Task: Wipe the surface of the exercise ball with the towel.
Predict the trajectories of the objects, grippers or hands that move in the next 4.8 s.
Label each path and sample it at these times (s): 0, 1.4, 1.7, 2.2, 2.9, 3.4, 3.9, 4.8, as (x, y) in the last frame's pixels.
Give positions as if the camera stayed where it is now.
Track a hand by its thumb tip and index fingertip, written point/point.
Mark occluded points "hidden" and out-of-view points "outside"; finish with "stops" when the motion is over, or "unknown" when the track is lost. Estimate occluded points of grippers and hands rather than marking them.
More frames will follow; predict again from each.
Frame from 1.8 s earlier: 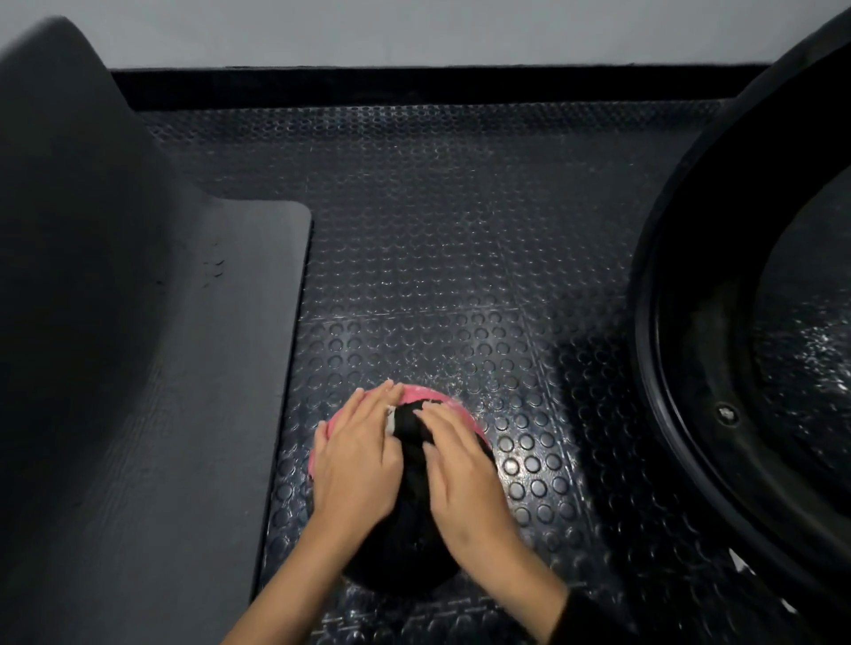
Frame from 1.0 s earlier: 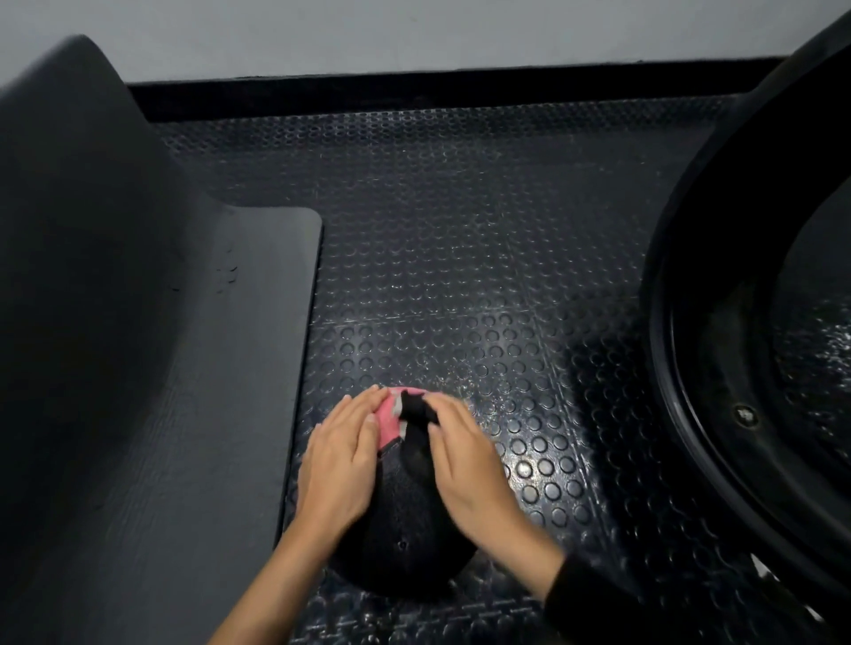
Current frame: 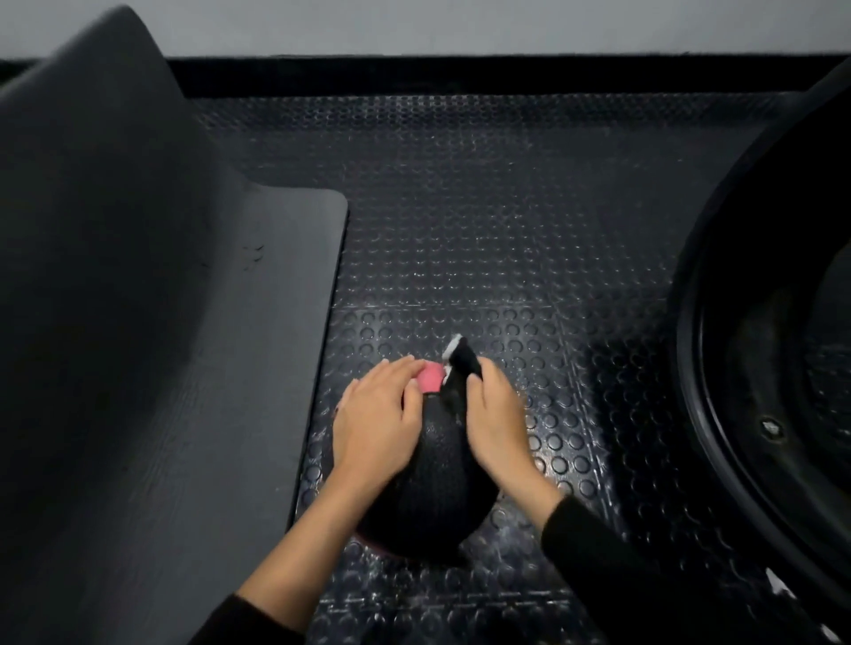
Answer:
pink and black medicine ball: (414, 460) (417, 469) (456, 448) (464, 449) (481, 448) (463, 446) (455, 457) (461, 454)
small black towel with grey trim: (460, 372) (436, 386) (505, 370) (442, 393) (527, 356) (521, 359) (455, 361) (455, 402)
left hand: (414, 380)/(424, 357) (420, 388)/(425, 362) (426, 384)/(430, 354) (424, 391)/(432, 356) (402, 393)/(426, 395) (429, 381)/(395, 360) (430, 376)/(435, 353) (426, 367)/(436, 349)
right hand: (474, 373)/(460, 369) (448, 392)/(432, 372) (512, 373)/(495, 353) (454, 398)/(437, 379) (530, 352)/(519, 366) (520, 360)/(502, 361) (466, 354)/(465, 360) (469, 412)/(455, 388)

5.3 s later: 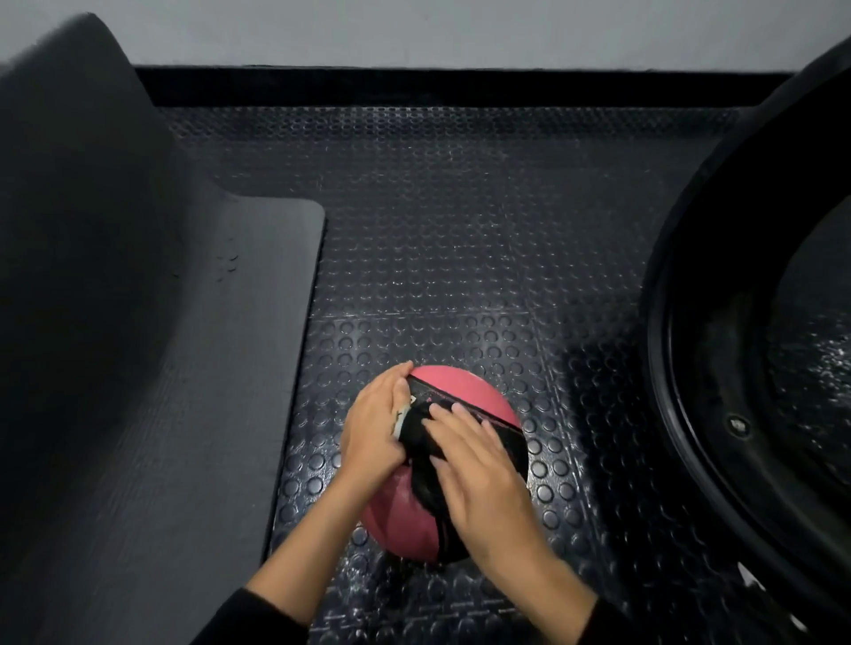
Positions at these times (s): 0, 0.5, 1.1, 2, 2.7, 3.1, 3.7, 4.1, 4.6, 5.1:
pink and black medicine ball: (440, 464) (427, 476) (406, 491) (404, 470) (391, 476) (390, 476) (412, 469) (418, 458) (411, 448) (429, 449)
small black towel with grey trim: (422, 440) (439, 398) (420, 416) (416, 376) (401, 455) (412, 432) (432, 374) (430, 376) (464, 387) (504, 388)
left hand: (403, 376)/(414, 363) (391, 393)/(410, 374) (388, 402)/(391, 378) (395, 399)/(401, 365) (382, 400)/(392, 375) (385, 394)/(397, 372) (403, 402)/(407, 364) (400, 378)/(410, 357) (377, 377)/(386, 355) (359, 387)/(369, 377)
right hand: (435, 456)/(420, 417) (453, 398)/(436, 385) (434, 408)/(421, 394) (431, 365)/(419, 363) (414, 469)/(400, 428) (422, 444)/(411, 408) (444, 364)/(435, 365) (444, 372)/(433, 366) (479, 376)/(463, 366) (502, 376)/(477, 384)

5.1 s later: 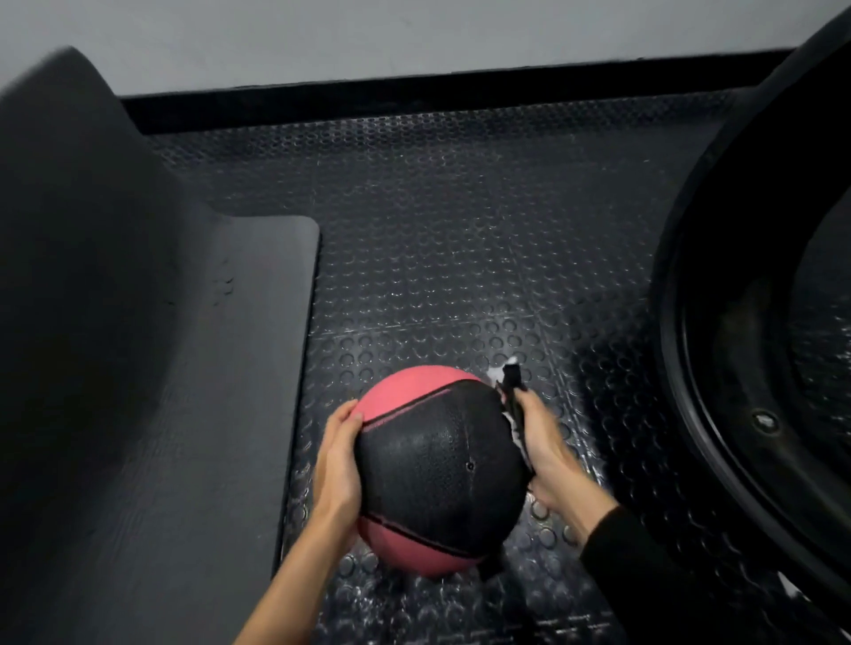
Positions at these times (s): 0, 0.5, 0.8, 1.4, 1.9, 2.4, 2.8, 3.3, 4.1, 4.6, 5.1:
pink and black medicine ball: (436, 469) (435, 492) (420, 484) (414, 490) (406, 487) (407, 484) (407, 486) (398, 483) (396, 477) (422, 480) (417, 490)
small black towel with grey trim: (512, 399) (433, 452) (431, 379) (403, 440) (381, 430) (407, 449) (420, 459) (403, 480) (492, 438) (505, 418) (435, 426)
left hand: (358, 409)/(369, 396) (406, 406)/(416, 378) (381, 398)/(398, 375) (378, 400)/(399, 385) (361, 394)/(385, 387) (377, 386)/(393, 374) (381, 385)/(395, 371) (359, 388)/(380, 374) (342, 390)/(350, 374) (349, 412)/(362, 404) (392, 405)/(390, 378)
right hand: (509, 387)/(483, 396) (445, 470)/(442, 428) (446, 375)/(440, 379) (418, 464)/(409, 413) (401, 436)/(390, 399) (423, 474)/(408, 427) (431, 487)/(418, 434) (418, 504)/(413, 446) (494, 436)/(490, 418) (505, 415)/(491, 406) (440, 416)/(446, 382)

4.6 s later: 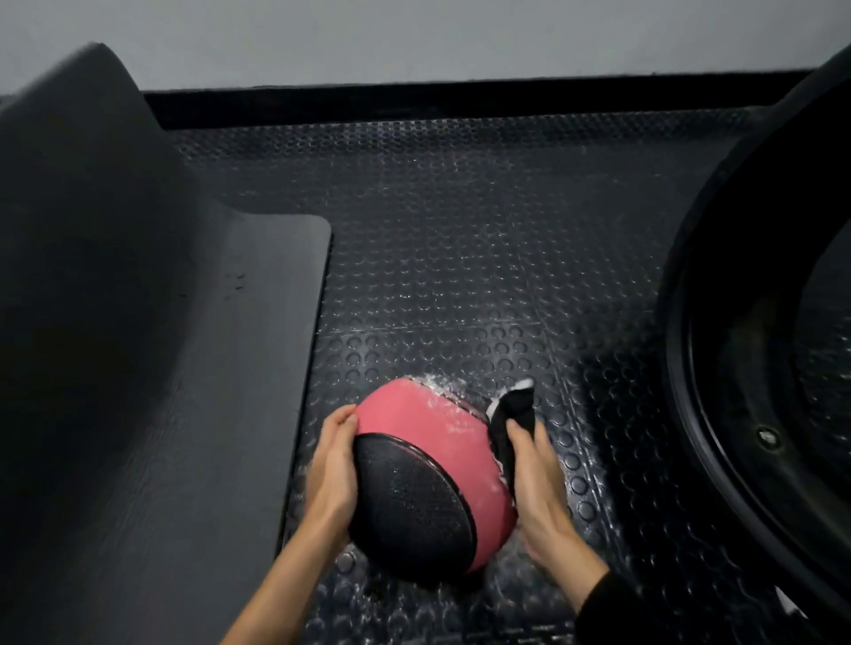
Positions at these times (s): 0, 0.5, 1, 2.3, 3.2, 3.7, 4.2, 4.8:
pink and black medicine ball: (425, 479) (421, 488) (427, 484) (425, 483) (408, 481) (413, 473) (411, 474) (406, 476)
small black towel with grey trim: (509, 422) (441, 426) (453, 388) (458, 388) (420, 425) (406, 444) (390, 473) (495, 432)
left hand: (357, 408)/(369, 401) (400, 403)/(397, 377) (388, 401)/(386, 377) (387, 398)/(393, 377) (340, 402)/(357, 384) (340, 402)/(354, 384) (333, 405)/(349, 387) (327, 405)/(345, 388)
right hand: (510, 418)/(496, 409) (447, 416)/(453, 383) (465, 378)/(457, 377) (473, 380)/(463, 391) (434, 428)/(428, 392) (422, 464)/(417, 415) (408, 499)/(393, 447) (496, 431)/(481, 418)

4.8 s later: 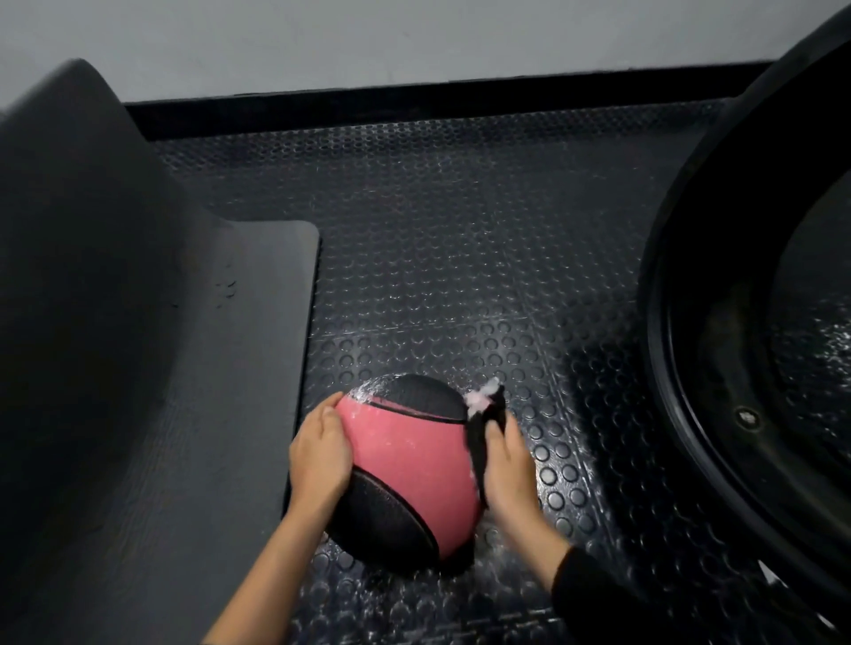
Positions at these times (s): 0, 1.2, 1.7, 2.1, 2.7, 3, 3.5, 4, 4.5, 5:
pink and black medicine ball: (402, 472) (431, 471) (424, 473) (422, 472) (419, 480) (418, 478) (399, 477) (396, 480) stops
small black towel with grey trim: (485, 426) (445, 372) (447, 421) (425, 406) (429, 432) (434, 396) (388, 450) (396, 453) (427, 419) (415, 381)
left hand: (322, 407)/(340, 390) (402, 421)/(397, 380) (407, 416)/(406, 377) (399, 415)/(403, 377) (406, 413)/(404, 371) (405, 398)/(406, 366) (352, 403)/(362, 380) (350, 413)/(361, 385) (348, 416)/(362, 384) (355, 422)/(366, 387)
right hand: (486, 424)/(472, 414) (460, 364)/(454, 373) (463, 415)/(458, 385) (442, 404)/(430, 381) (443, 446)/(434, 405) (452, 395)/(439, 380) (399, 469)/(392, 414) (410, 458)/(401, 409) (437, 416)/(427, 398) (429, 373)/(423, 379)

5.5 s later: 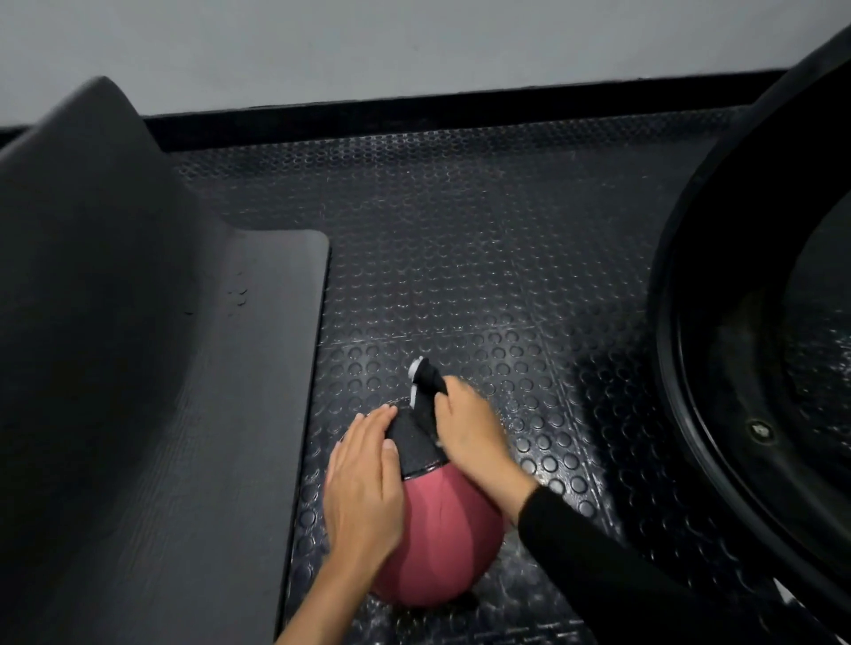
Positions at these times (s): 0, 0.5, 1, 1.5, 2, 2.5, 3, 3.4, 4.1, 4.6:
pink and black medicine ball: (416, 507) (416, 502) (412, 503) (423, 488) (406, 491) (409, 501) (411, 505) (418, 508) (405, 502) (395, 501)
small black towel with grey trim: (427, 394) (424, 419) (479, 420) (466, 423) (422, 395) (424, 439) (425, 451) (437, 441) (426, 397) (414, 425)
left hand: (384, 442)/(393, 405) (384, 428)/(397, 398) (383, 442)/(389, 408) (399, 413)/(399, 380) (377, 421)/(386, 389) (392, 438)/(400, 394) (396, 447)/(396, 398) (413, 445)/(415, 398) (385, 429)/(393, 395) (381, 423)/(380, 389)
right hand: (443, 389)/(438, 393) (445, 420)/(434, 397) (479, 424)/(470, 449) (475, 422)/(477, 409) (437, 410)/(429, 391) (438, 452)/(428, 410) (435, 480)/(432, 424) (449, 449)/(438, 412) (443, 402)/(432, 395) (427, 430)/(419, 400)

